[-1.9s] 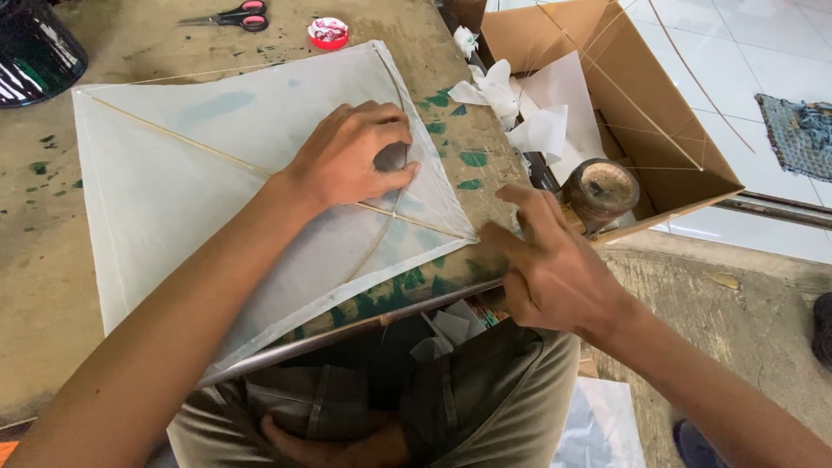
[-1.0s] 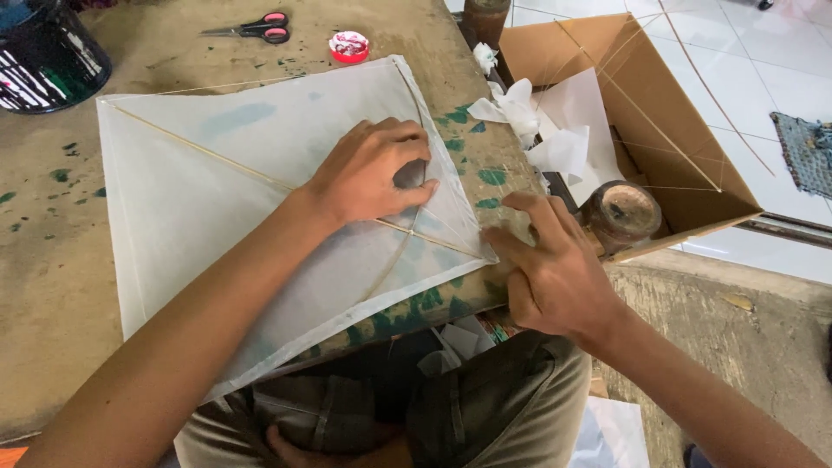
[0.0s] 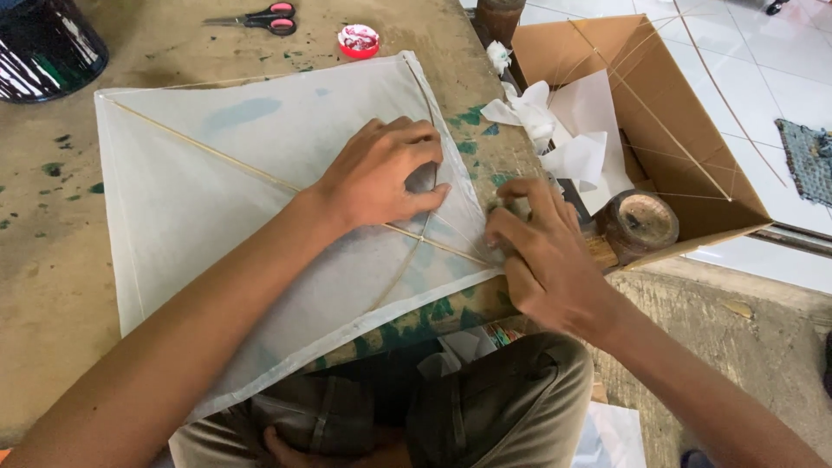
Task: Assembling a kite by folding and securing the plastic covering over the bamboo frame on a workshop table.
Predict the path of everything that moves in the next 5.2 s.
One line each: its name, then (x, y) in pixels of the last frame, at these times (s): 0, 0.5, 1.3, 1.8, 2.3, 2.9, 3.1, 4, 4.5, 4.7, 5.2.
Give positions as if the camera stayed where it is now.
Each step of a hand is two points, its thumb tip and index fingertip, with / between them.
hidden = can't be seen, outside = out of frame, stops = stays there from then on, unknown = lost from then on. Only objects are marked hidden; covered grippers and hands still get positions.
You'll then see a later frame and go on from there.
white plastic kite with bamboo frame: (277, 218) (276, 217) (280, 214) (280, 212) (283, 214) (311, 226) (317, 224) (318, 218) (314, 215) (317, 216) (320, 208)
left hand: (442, 186)/(440, 167) (443, 183)/(439, 166) (441, 185)/(437, 165) (441, 184)/(439, 165) (436, 169)/(438, 166) (390, 76)/(401, 66) (386, 58)/(393, 62) (360, 74)/(365, 68) (358, 62)/(361, 59) (361, 61)/(362, 58) (381, 36)/outside
right hand: (519, 257)/(496, 252) (527, 279)/(501, 259) (558, 233)/(507, 234) (553, 233)/(491, 235) (557, 225)/(519, 206) (449, 89)/(445, 29) (437, 47)/(420, 25) (411, 56)/(385, 22) (404, 41)/(384, 16) (405, 47)/(390, 18) (417, 41)/outside

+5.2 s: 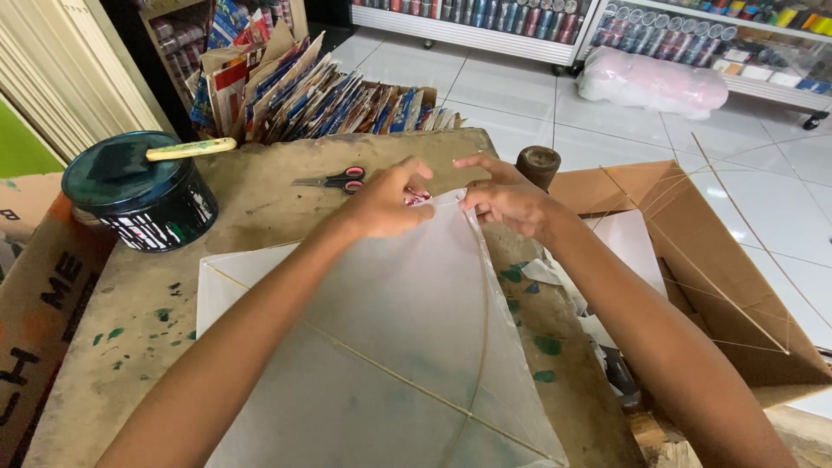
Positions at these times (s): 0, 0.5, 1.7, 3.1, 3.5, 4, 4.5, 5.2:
white plastic kite with bamboo frame: (370, 351) (350, 348) (320, 414) (316, 386) stops
left hand: (436, 216)/(428, 179) (423, 200)/(431, 166) (190, 303)/(197, 261) (149, 306)/(171, 269) (151, 304)/(165, 278) (154, 289)/(167, 275) (155, 301)/(169, 274) (147, 315)/(163, 288)
right hand: (464, 208)/(455, 168) (458, 244)/(465, 179) (280, 290)/(235, 221) (208, 279)/(181, 226) (206, 277)/(178, 230) (185, 279)/(150, 242) (188, 294)/(152, 249) (193, 296)/(150, 253)

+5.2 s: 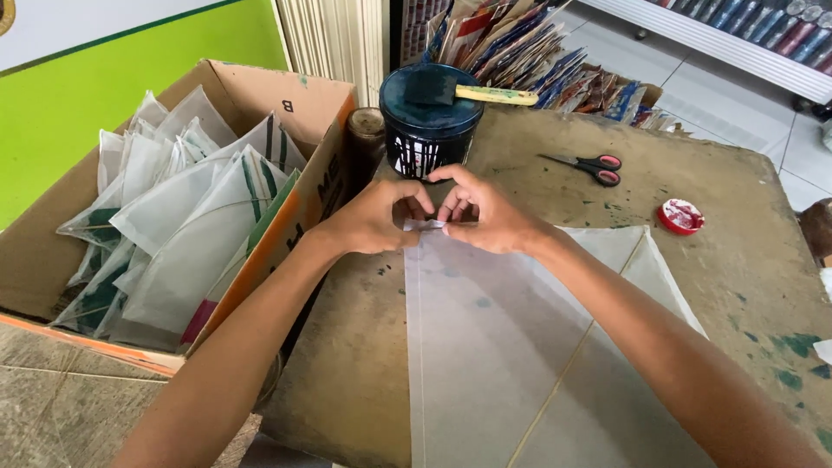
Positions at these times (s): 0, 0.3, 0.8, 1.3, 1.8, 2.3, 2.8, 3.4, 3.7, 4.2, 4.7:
left hand: (418, 238)/(433, 219) (415, 241)/(427, 221) (416, 238)/(420, 228) (411, 240)/(418, 231) (416, 244)/(419, 241) (416, 243)/(425, 243) (415, 239)/(424, 239) (415, 243)/(425, 242) (415, 246)/(426, 244) (413, 244)/(405, 250) (391, 236)/(370, 247)
right hand: (445, 234)/(426, 182) (447, 238)/(430, 186) (453, 233)/(436, 184) (456, 237)/(437, 189) (457, 237)/(435, 189) (456, 237)/(434, 192) (453, 235)/(439, 196) (453, 234)/(435, 195) stops

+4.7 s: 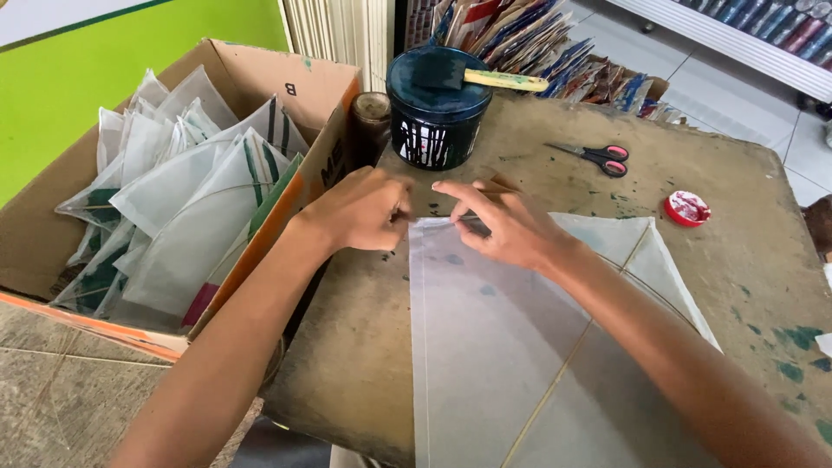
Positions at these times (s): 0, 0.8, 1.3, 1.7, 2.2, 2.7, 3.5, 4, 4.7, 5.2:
white plastic kite with bamboo frame: (558, 359) (559, 360) (557, 359) (558, 362) (555, 367) (547, 365) (547, 364) (544, 360) (531, 356) (529, 355)
left hand: (397, 222)/(375, 232) (434, 233)/(408, 230) (439, 238)/(436, 237) (436, 237)/(460, 232) (510, 236)/(509, 216) (526, 233)/(516, 216) (576, 242)/(566, 220) (617, 248)/(605, 227) (648, 261)/(640, 240) (651, 262)/(645, 233)
right hand: (461, 222)/(436, 184) (470, 227)/(454, 182) (483, 227)/(468, 177) (509, 232)/(495, 176) (528, 232)/(517, 165) (557, 234)/(541, 177) (619, 239)/(607, 184) (678, 218)/(654, 170) (660, 246)/(644, 189) (658, 246)/(643, 190)

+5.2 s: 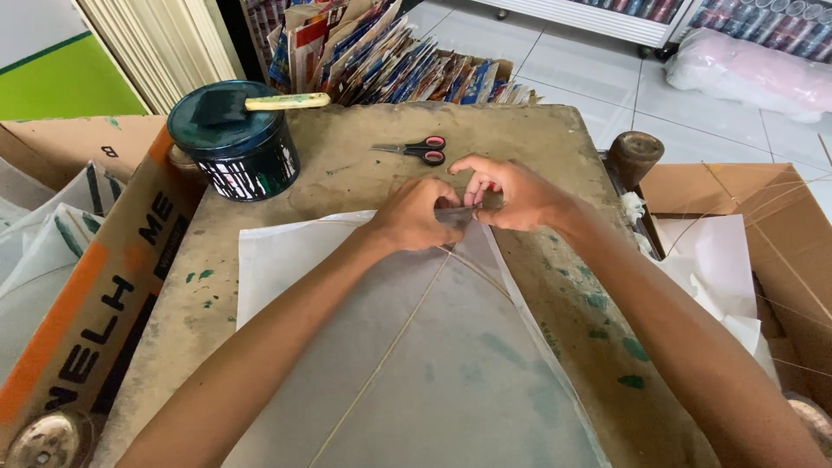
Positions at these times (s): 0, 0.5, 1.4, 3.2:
white plastic kite with bamboo frame: (387, 354) (389, 356) (386, 368) (428, 257)
left hand: (465, 236)/(461, 210) (477, 232)/(459, 238) (473, 231)/(470, 243) (545, 345)/(563, 271)
right hand: (480, 218)/(455, 171) (503, 205)/(475, 165) (501, 208)/(494, 188) (484, 248)/(496, 175)

